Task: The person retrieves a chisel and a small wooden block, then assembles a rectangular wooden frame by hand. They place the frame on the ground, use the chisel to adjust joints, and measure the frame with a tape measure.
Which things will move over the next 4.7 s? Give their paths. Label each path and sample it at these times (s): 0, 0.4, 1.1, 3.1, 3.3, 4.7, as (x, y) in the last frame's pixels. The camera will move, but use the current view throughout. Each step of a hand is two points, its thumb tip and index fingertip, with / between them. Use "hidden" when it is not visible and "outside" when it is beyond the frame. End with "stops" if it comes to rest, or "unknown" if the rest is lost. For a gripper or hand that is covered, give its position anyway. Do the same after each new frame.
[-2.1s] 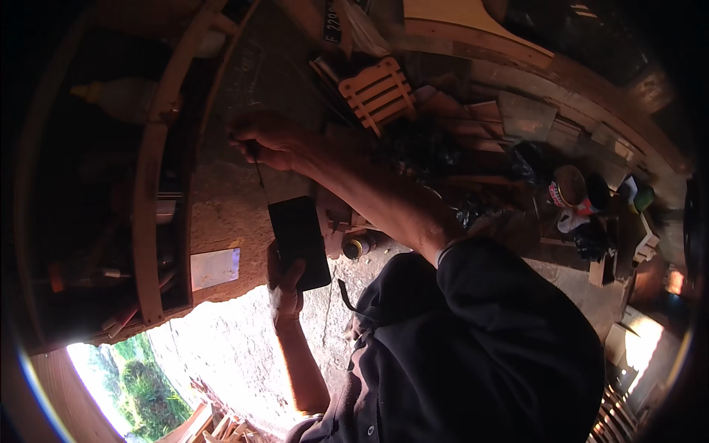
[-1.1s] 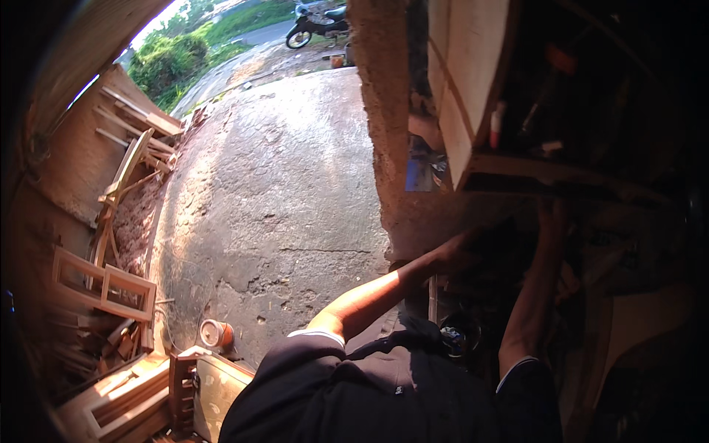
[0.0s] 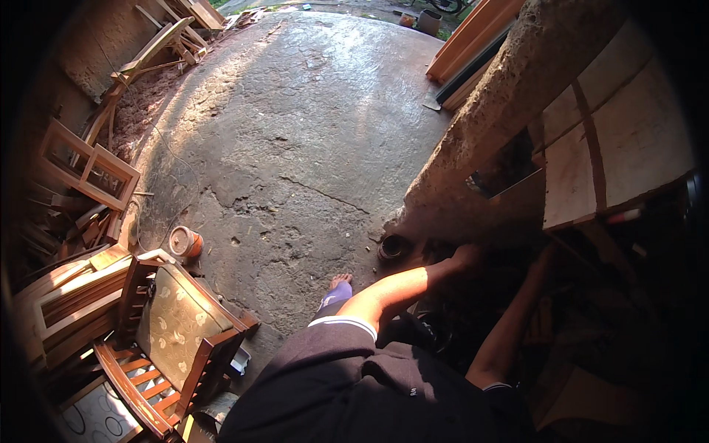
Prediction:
black smartphone: (487, 265) (480, 263) (520, 247) stops
green-handled hammer: hidden hidden hidden (376, 313) (336, 296) (259, 403)
left hand: (488, 263)/(493, 250) (466, 262)/(470, 248) (297, 323)/(297, 314) (279, 350)/(276, 332) (286, 342)/(280, 332) (230, 394)/(246, 389)
right hand: (548, 240)/(544, 236) (531, 237)/(537, 237) (483, 262)/(505, 255) (368, 323)/(363, 329) (340, 307)/(336, 317) (317, 364)/(320, 359)

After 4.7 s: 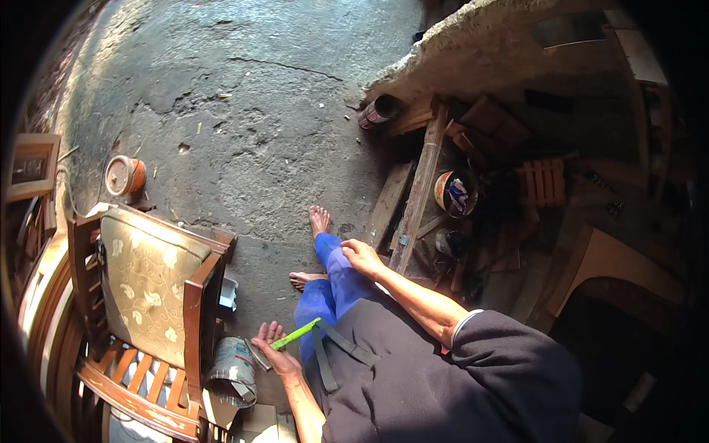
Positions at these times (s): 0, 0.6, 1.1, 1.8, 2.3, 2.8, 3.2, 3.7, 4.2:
green-handled hammer: (290, 337) (291, 301) (274, 274) (273, 237) (285, 209) (283, 160) stops
steel try square: hidden hidden (418, 206) (271, 189) (255, 173) (283, 133) stops
left hand: (252, 341)/(264, 325) (270, 283)/(284, 296) (253, 258)/(261, 267) (256, 201)/(264, 204) (255, 168)/(263, 168) (288, 138)/(291, 138) stops
right hand: (340, 254)/(339, 248) (393, 227)/(405, 227) (420, 208)/(414, 205) (296, 219)/(296, 210) (336, 196)/(338, 186) (414, 225)/(425, 224) (414, 223)/(423, 211) (366, 200)/(372, 187) (361, 199)/(366, 187)

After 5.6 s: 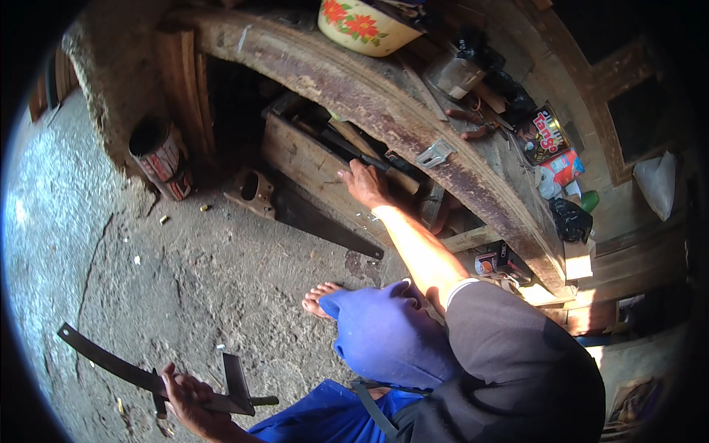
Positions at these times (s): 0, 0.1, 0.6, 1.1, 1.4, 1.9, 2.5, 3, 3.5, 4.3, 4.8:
green-handled hammer: (216, 401) (215, 403) (206, 384) (205, 373) (206, 377) (210, 392) (215, 394) (214, 391) (257, 389) hidden hidden
steel try square: (150, 380) (150, 382) (146, 355) (145, 344) (148, 349) (149, 375) (156, 374) (152, 367) (150, 382) hidden hidden
pale green booklet: (338, 116) (338, 116) (338, 116) (331, 131) (309, 132) (264, 119) (264, 119) (264, 119) (264, 119) hidden hidden
wooden-handled hatchet: hidden hidden hidden hidden hidden hidden hidden (327, 130) (288, 187) hidden hidden
left hand: (163, 377)/(167, 365) (165, 378)/(171, 368) (163, 351)/(167, 346) (159, 339)/(165, 336) (160, 342)/(165, 336) (158, 366)/(162, 354) (165, 366)/(171, 358) (166, 362)/(172, 357) (187, 361)/(192, 353) unknown
right hand: (340, 173)/(354, 171) (339, 176)/(353, 174) (337, 208)/(349, 209) (347, 133)/(341, 140) (328, 134)/(323, 140) (310, 152)/(308, 144) (351, 127)/(346, 108) (346, 140)/(345, 122) (322, 189)/(309, 171) unknown

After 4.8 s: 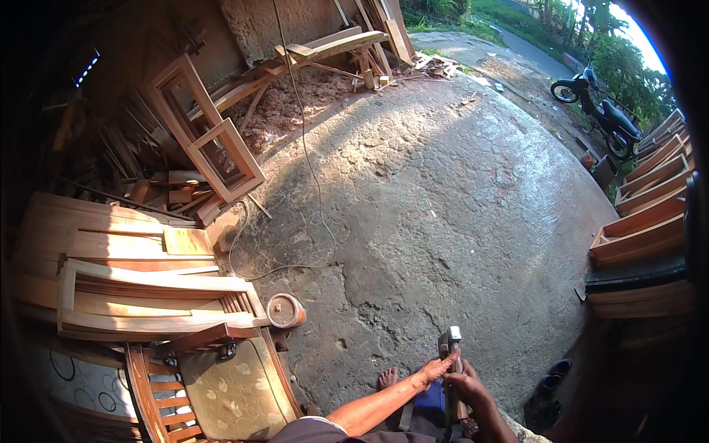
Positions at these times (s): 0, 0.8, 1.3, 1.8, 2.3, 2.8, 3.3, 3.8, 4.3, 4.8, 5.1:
green-handled hammer: (448, 419) (472, 243) (447, 181) (418, 145) (403, 134) (406, 136) (406, 136) hidden hidden hidden hidden
steel try square: (445, 354) (456, 207) (431, 156) (404, 130) (392, 126) (392, 126) (392, 126) (392, 126) hidden hidden hidden
wooden-handled hatchet: (455, 357) (471, 222) (442, 166) (413, 133) (399, 127) (404, 128) (404, 128) hidden hidden hidden hidden
left hand: (455, 352)/(457, 365) (363, 303)/(364, 311) (334, 195)/(337, 203) (350, 176)/(350, 189) (352, 158)/(350, 170) (360, 156)/(359, 170) (348, 151)/(343, 165) (316, 159)/(319, 167) (269, 160)/(269, 171) (233, 162)/(228, 173) (221, 177)/(216, 187)
right hand: (446, 375)/(450, 365) (462, 230)/(471, 229) (438, 171)/(447, 170) (413, 142)/(415, 139) (402, 135)/(402, 132) (416, 140)/(414, 138) (393, 140)/(396, 142) (332, 136)/(334, 139) (292, 141)/(294, 144) (240, 162)/(241, 165) (218, 185)/(219, 187)

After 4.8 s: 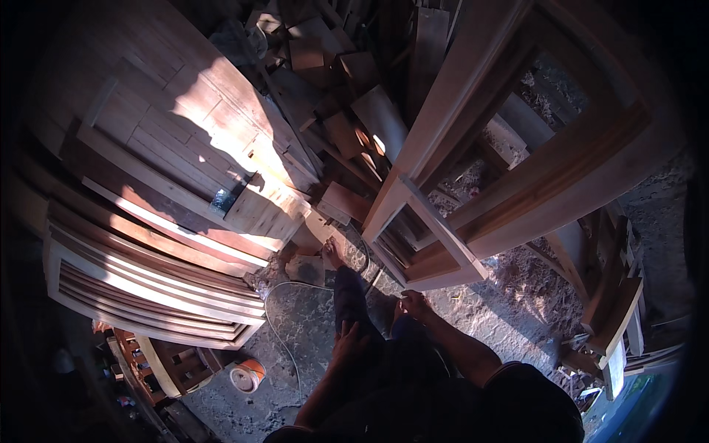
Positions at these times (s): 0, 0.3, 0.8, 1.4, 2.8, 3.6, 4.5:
small pale wooden board: (343, 205) (343, 205) (348, 206) (353, 208) (266, 250) (269, 210) (383, 340)
short weathered wooden block: hidden (297, 90) (297, 90) (297, 90) (301, 92) (309, 131) (437, 420)
left hand: (369, 341)/(356, 321) (352, 300)/(340, 279) (326, 265)/(321, 252) (318, 248)/(313, 237) (266, 270)/(265, 266) (296, 180)/(297, 175) (390, 328)/(393, 316)
right hand: (401, 301)/(401, 294) (360, 257)/(360, 253) (336, 208)/(335, 206) (336, 195)/(333, 195) (323, 105)/(326, 111) (306, 160)/(323, 143) (429, 413)/(432, 424)

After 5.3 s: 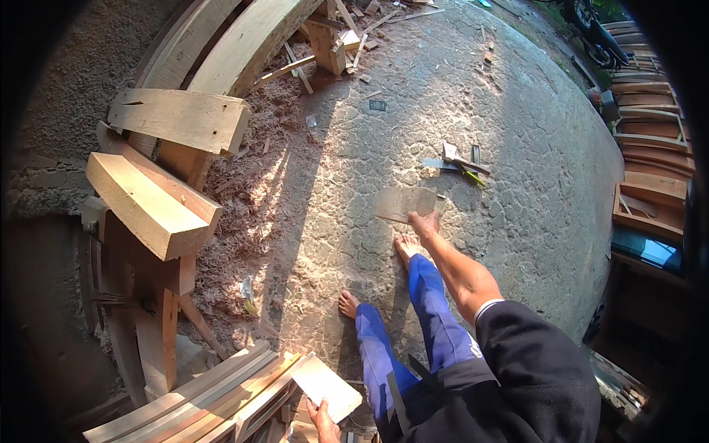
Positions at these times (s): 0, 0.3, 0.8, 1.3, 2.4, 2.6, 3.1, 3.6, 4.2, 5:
small pale wooden board: (326, 388) (329, 338) (302, 315) (277, 309) (277, 309) (277, 309) (277, 309) hidden hidden hidden
short weathered wooden block: (404, 205) (356, 158) stops
long cracked wooden plank: (179, 117) (179, 117) (179, 117) (179, 117) (179, 117) (167, 123) (149, 119) (126, 117) (132, 143) outside
thick yellowish wooden block: (144, 205) (144, 205) (144, 205) (144, 205) (144, 205) (137, 200) (127, 195) (148, 170) (163, 205) (144, 33)
left hand: (326, 400)/(309, 396) (331, 376)/(316, 375) (318, 337)/(306, 342) (317, 336)/(303, 351) (169, 262)/(154, 270) (175, 197)/(136, 217) (142, 223)/(136, 219) (156, 188)/(154, 183) (149, 181)/(156, 185) (146, 39)/(161, 36)
right hand: (409, 216)/(429, 214) (371, 166)/(380, 168) (415, 270)/(411, 247) (418, 288)/(412, 266) (228, 123)/(241, 101) (220, 129)/(246, 113) (198, 115)/(220, 130) (186, 122)/(207, 133) (163, 152)/(179, 142) (181, 12)/(211, 1)

